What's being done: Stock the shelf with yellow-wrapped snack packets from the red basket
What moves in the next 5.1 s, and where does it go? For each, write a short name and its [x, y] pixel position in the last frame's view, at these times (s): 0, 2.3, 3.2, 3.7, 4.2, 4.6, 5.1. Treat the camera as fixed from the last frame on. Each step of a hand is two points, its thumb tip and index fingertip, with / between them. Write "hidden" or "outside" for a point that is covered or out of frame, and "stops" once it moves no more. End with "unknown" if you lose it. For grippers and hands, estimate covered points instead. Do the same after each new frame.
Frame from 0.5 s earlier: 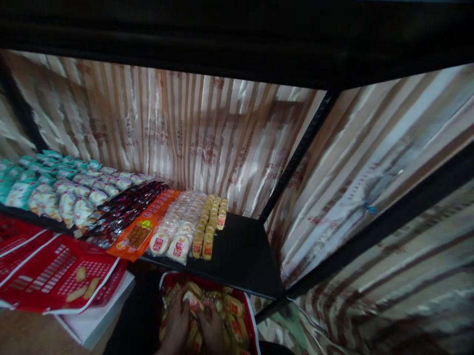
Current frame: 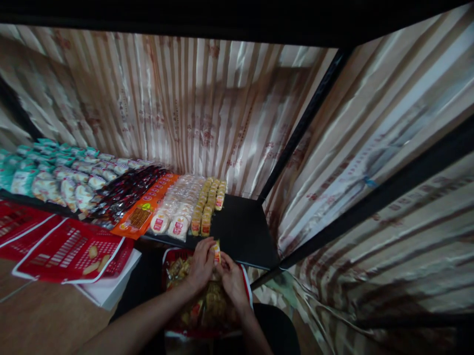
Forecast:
yellow-wrapped snack packet: [217, 253] hidden [219, 206] hidden hidden hidden [221, 206]
left hand: [212, 250]/[216, 244] [216, 239]/[221, 225] [207, 241]/[210, 229] [206, 239]/[210, 227] [209, 239]/[211, 228] [207, 239]/[210, 228] [204, 240]/[209, 228]

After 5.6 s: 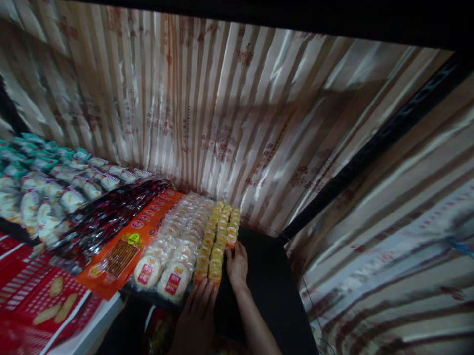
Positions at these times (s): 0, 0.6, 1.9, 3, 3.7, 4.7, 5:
left hand: [208, 308]/[217, 290] [209, 309]/[217, 290] [211, 311]/[219, 293] [208, 308]/[219, 291] [206, 317]/[216, 302] outside outside
right hand: [228, 248]/[231, 240] [228, 245]/[231, 238] [244, 232]/[244, 229] [247, 221]/[237, 215] [258, 275]/[253, 264] outside outside

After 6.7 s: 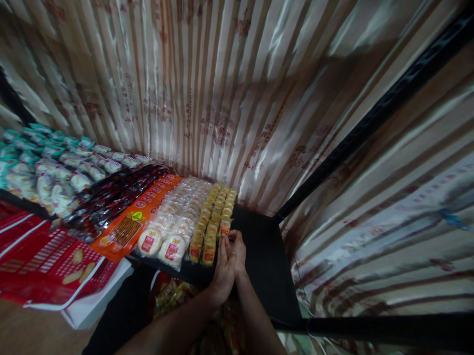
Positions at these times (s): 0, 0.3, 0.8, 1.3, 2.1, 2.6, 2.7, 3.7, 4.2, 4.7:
yellow-wrapped snack packet: hidden hidden hidden hidden [195, 321] [218, 293] [221, 287] [224, 234] stops
left hand: [229, 253]/[224, 237] [228, 248]/[224, 236] [229, 261]/[228, 248] [179, 335]/[182, 327] [182, 348]/[187, 328] [210, 326]/[212, 310] [211, 319]/[214, 302] [237, 256]/[235, 239] [246, 248]/[242, 230] unknown
right hand: [225, 235]/[228, 235] [226, 236]/[228, 235] [228, 245]/[231, 238] [203, 319]/[199, 311] [199, 337]/[199, 327] [220, 326]/[222, 309] [224, 318]/[225, 301] [224, 243]/[227, 233] [218, 250]/[217, 239] [226, 266]/[228, 251]

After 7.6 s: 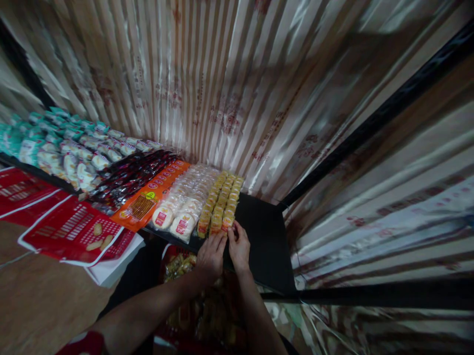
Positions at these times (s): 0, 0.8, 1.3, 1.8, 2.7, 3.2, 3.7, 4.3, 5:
yellow-wrapped snack packet: hidden hidden hidden [184, 301] [232, 241] [227, 230] [225, 229] [222, 234] [222, 234]
left hand: [222, 253]/[227, 237] [223, 254]/[226, 241] [184, 296]/[188, 290] [178, 306]/[183, 295] [217, 257]/[225, 247] [212, 250]/[220, 240] [212, 252]/[220, 242] [209, 266]/[215, 260] [176, 300]/[181, 291]
right hand: [231, 229]/[232, 222] [229, 228]/[230, 225] [212, 274]/[209, 268] [190, 305]/[189, 291] [233, 248]/[237, 238] [229, 236]/[233, 228] [226, 233]/[230, 225] [226, 240]/[235, 230] [186, 297]/[179, 288]

